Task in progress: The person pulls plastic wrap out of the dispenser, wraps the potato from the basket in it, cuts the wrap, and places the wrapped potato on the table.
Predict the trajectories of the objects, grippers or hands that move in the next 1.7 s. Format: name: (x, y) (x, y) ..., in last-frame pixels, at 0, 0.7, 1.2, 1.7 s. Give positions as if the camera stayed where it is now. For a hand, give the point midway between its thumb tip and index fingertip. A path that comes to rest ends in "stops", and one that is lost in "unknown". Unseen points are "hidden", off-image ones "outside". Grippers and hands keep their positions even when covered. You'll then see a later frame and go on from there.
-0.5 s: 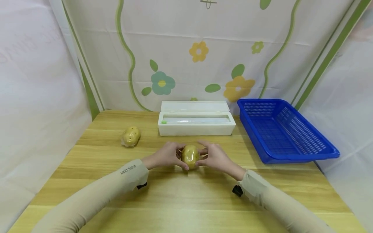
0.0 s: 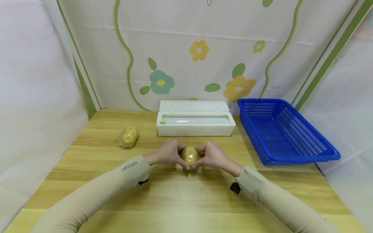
plastic-wrapped potato: (190, 156) (191, 156) (191, 156) (177, 160)
left hand: (189, 164) (190, 163) (191, 156) (180, 158)
right hand: (192, 160) (194, 158) (195, 157) (201, 152)

